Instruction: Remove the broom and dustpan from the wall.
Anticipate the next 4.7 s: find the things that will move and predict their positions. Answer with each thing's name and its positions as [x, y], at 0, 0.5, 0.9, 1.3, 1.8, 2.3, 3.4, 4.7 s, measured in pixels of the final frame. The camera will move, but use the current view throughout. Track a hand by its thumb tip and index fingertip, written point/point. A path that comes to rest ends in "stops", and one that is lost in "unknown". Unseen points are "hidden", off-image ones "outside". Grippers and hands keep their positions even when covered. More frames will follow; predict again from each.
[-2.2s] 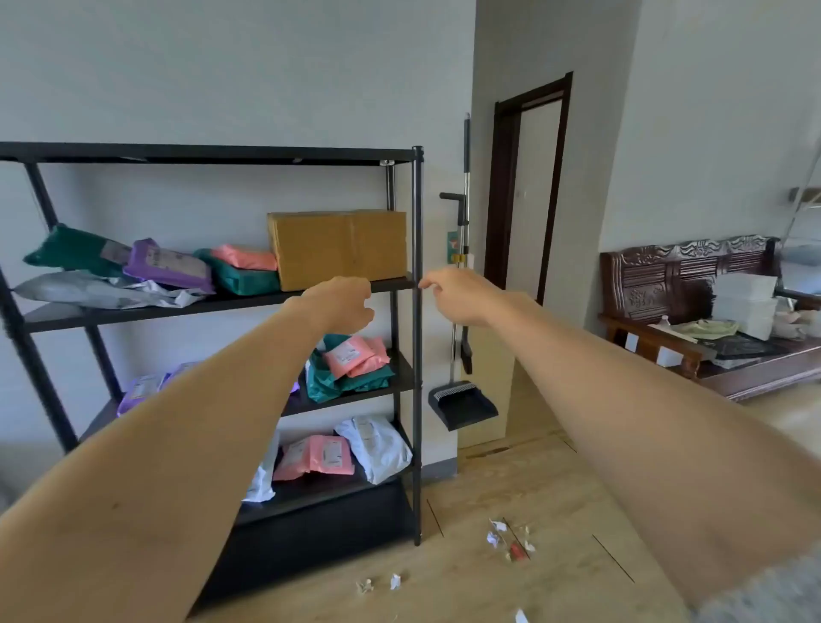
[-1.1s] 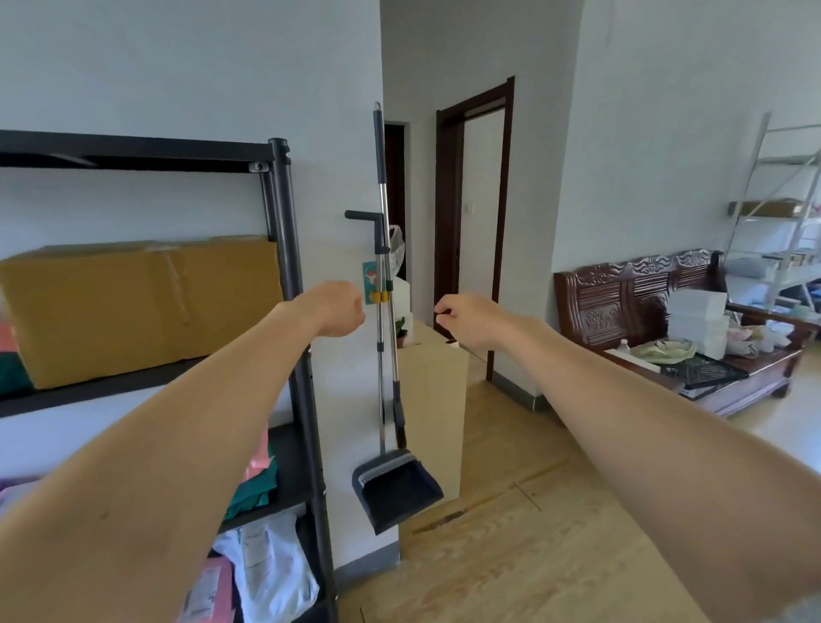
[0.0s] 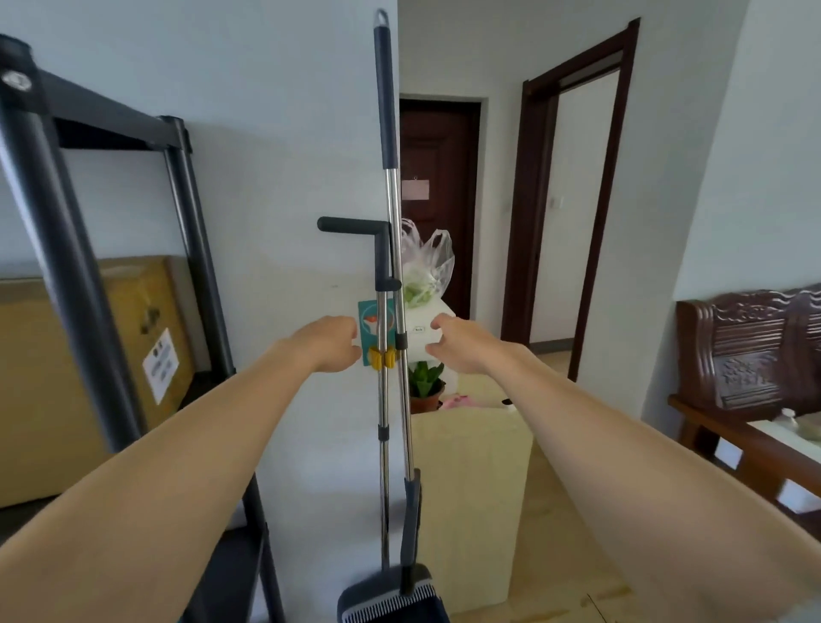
gray broom with steel pole: [402, 328] [402, 328] [397, 325] [398, 330] [395, 348] [378, 367] outside hidden
long-handled black dustpan: [390, 601] [390, 601] [399, 518] [401, 526] [426, 574] outside hidden hidden
left hand: [361, 344]/[356, 336] [389, 321]/[383, 317] [390, 315]/[393, 311] [392, 317]/[393, 313] [391, 331]/[391, 330] [363, 363]/[363, 354] outside unknown
right hand: [426, 343]/[431, 322] [407, 325]/[409, 303] [397, 327]/[399, 308] [399, 326]/[402, 314] [391, 342]/[394, 318] [368, 376]/[369, 334] outside unknown

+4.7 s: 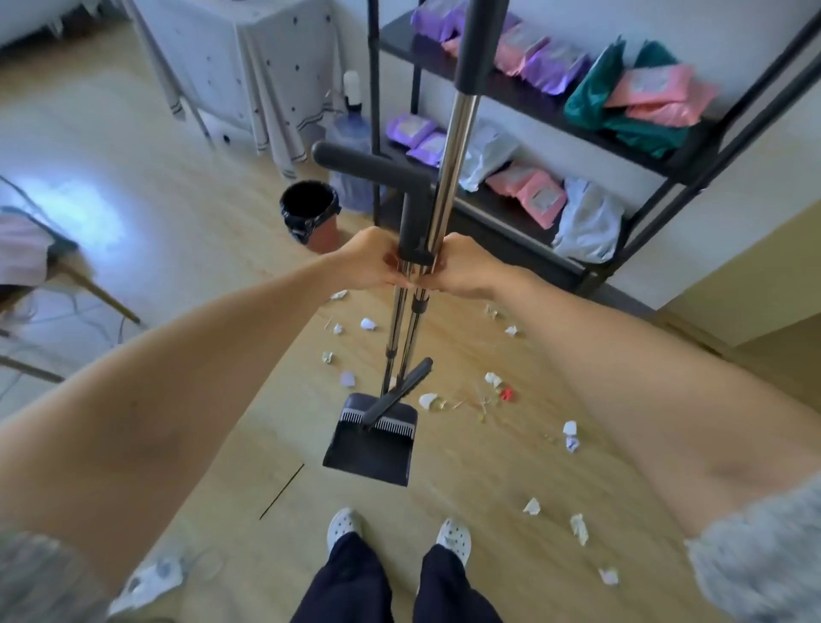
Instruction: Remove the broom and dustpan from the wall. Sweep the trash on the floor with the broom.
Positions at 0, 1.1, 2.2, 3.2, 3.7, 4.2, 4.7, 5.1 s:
gray broom with steel pole: [426, 276] [271, 342] [243, 341] [241, 342] [245, 346] [274, 348] [332, 350] [412, 356]
long-handled black dustpan: [373, 439] [234, 436] [206, 450] [218, 449] [222, 448] [230, 454] [312, 467] [312, 467]
left hand: [410, 290]/[404, 277] [251, 371]/[254, 361] [218, 360]/[230, 358] [227, 353]/[229, 356] [234, 354]/[227, 363] [237, 360]/[227, 363] [300, 408]/[286, 422] [371, 388]/[368, 399]
right hand: [409, 285]/[413, 278] [260, 367]/[260, 361] [220, 362]/[224, 363] [228, 363]/[233, 366] [229, 365]/[239, 370] [267, 366]/[269, 368] [332, 363]/[321, 361] [423, 353]/[403, 359]

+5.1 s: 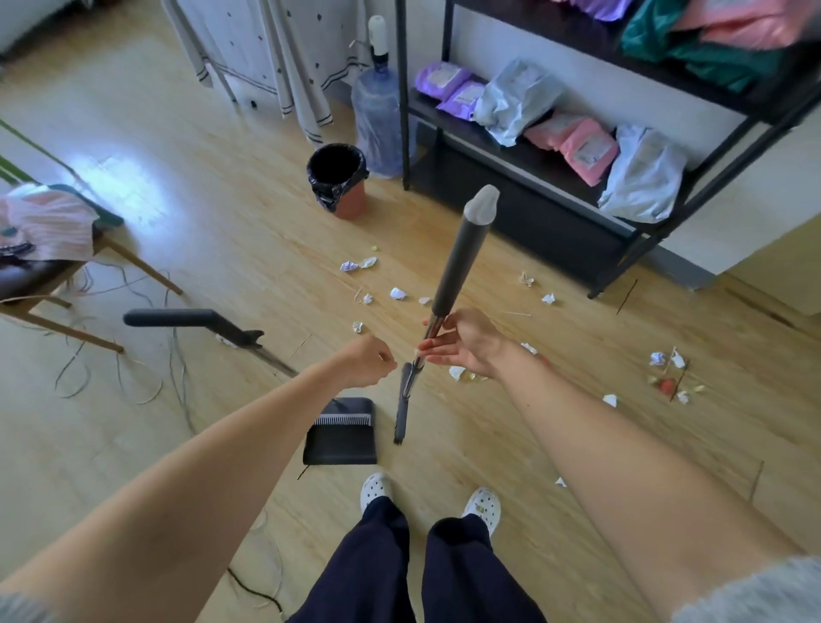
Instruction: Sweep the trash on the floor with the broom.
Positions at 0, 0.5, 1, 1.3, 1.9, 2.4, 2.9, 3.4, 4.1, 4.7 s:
gray broom with steel pole: [434, 329] [582, 356] [746, 395] [806, 401] outside outside outside [792, 357] [697, 404] [639, 443]
crumpled white-purple paper ball: [657, 358] [657, 358] [657, 358] [657, 358] [657, 358] [657, 358] [657, 358] [659, 359] [582, 368] hidden
left hand: [391, 362]/[389, 372] [527, 361]/[523, 370] [661, 373]/[659, 384] [724, 366]/[708, 373] [802, 301]/[791, 313] [812, 290]/[788, 300] [792, 302]/[768, 309] [766, 310]/[744, 318] [678, 369]/[660, 375] [636, 395]/[621, 402]
right hand: [444, 326]/[424, 332] [574, 336]/[567, 350] [727, 381]/[743, 379] [786, 389]/outside outside outside outside/[816, 330] [795, 360]/[771, 359] [687, 412]/[689, 404] [633, 443]/[642, 439]

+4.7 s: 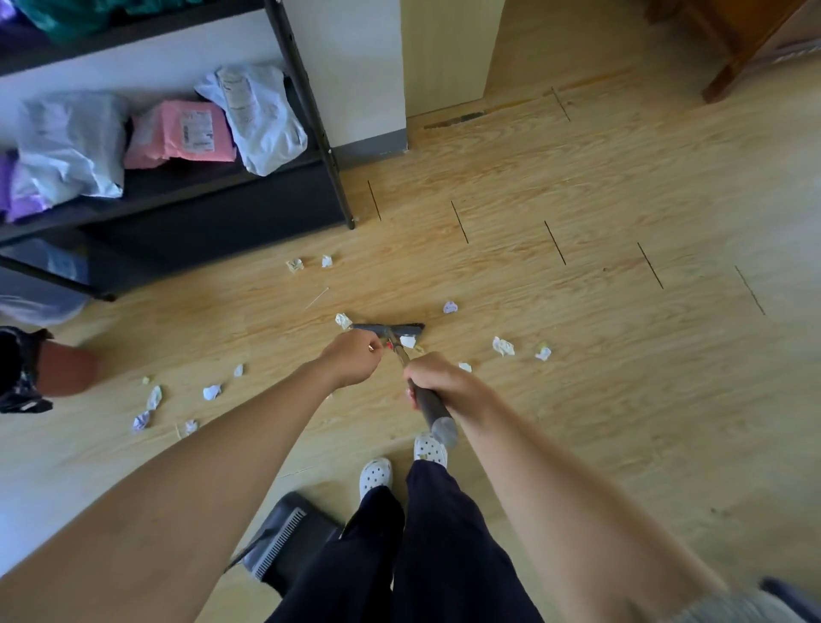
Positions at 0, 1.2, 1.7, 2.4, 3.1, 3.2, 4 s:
gray broom with steel pole: [416, 379] [586, 407] [501, 412] [346, 407] [375, 370] [394, 353] [391, 352]
red scrap: hidden hidden [425, 356] [331, 365] hidden hidden [322, 386]
crumpled white paper: [503, 346] [503, 346] [516, 361] hidden hidden hidden hidden
left hand: [379, 345]/[378, 359] [506, 367]/[502, 370] [452, 378]/[451, 384] [301, 384]/[310, 386] [290, 356]/[297, 363] [299, 351]/[306, 362] [301, 375]/[308, 381]
right hand: [414, 381]/[411, 377] [565, 419]/[569, 415] [494, 419]/[481, 408] [340, 412]/[330, 399] [358, 382]/[364, 380] [375, 370]/[379, 368] [387, 371]/[378, 367]

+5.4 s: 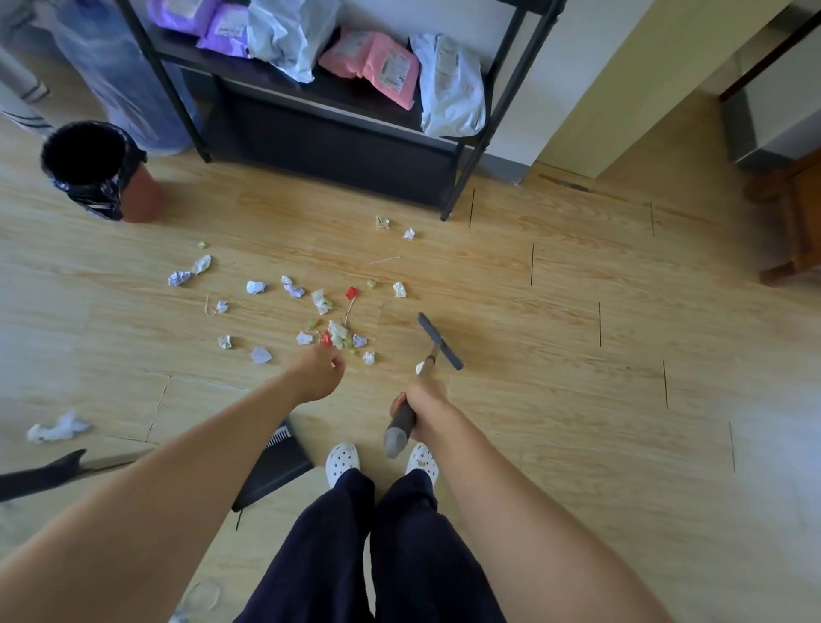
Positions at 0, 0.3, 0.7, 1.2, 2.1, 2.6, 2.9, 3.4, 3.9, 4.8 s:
gray broom with steel pole: [423, 376] [396, 385] [340, 379] [422, 293] [449, 192] [416, 269] [370, 336] [382, 343] [362, 370] [286, 215]
red scrap: [351, 293] [351, 293] [351, 293] [351, 293] [351, 293] [386, 239] [343, 304] [309, 333] stops
small white paper ball: [409, 234] [409, 234] [409, 234] [409, 234] [451, 162] hidden hidden hidden hidden hidden
crumpled beige paper scrap: [382, 222] [382, 222] [382, 222] [382, 222] [429, 154] hidden hidden hidden hidden hidden
left hand: [336, 356]/[333, 369] [331, 358]/[329, 368] [313, 347]/[316, 359] [326, 291]/[329, 299] [378, 223]/[381, 224] [357, 281]/[366, 282] [327, 336]/[335, 334] [302, 364]/[313, 359] [290, 380]/[303, 371] [230, 250]/[236, 245]
right hand: [413, 392]/[404, 380] [395, 394]/[383, 384] [343, 377]/[331, 370] [411, 304]/[404, 306] [452, 206]/[442, 208] [420, 286]/[413, 286] [370, 343]/[369, 347] [386, 366]/[370, 373] [371, 388]/[355, 392] [299, 235]/[301, 239]

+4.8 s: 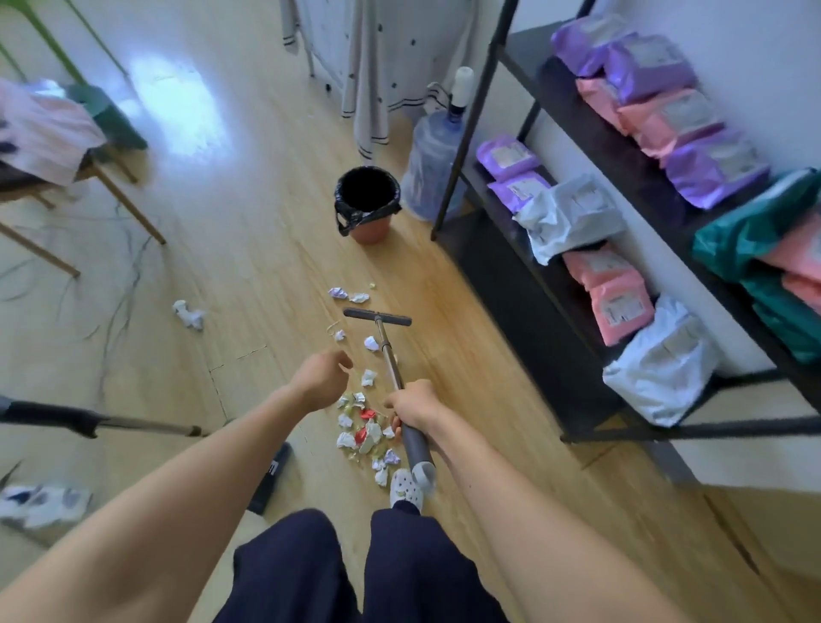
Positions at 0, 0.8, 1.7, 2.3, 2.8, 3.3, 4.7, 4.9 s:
gray broom with steel pole: [396, 379] [262, 273] [196, 262] [313, 281] [370, 311] [261, 300] [407, 389] [410, 376]
long crumpled white tissue: [189, 315] [189, 315] [175, 302] [273, 301] [317, 325] [317, 325] hidden hidden
left hand: [335, 367]/[348, 361] [215, 285]/[218, 283] [152, 291]/[159, 290] [265, 291]/[272, 288] [302, 324]/[309, 320] [224, 318]/[228, 313] [337, 362]/[351, 355] [343, 373]/[353, 357]
right hand: [388, 405]/[389, 404] [275, 291]/[273, 294] [207, 264]/[209, 273] [335, 292]/[327, 298] [387, 324]/[377, 331] [279, 306]/[275, 316] [425, 417]/[416, 422] [422, 414]/[418, 412]

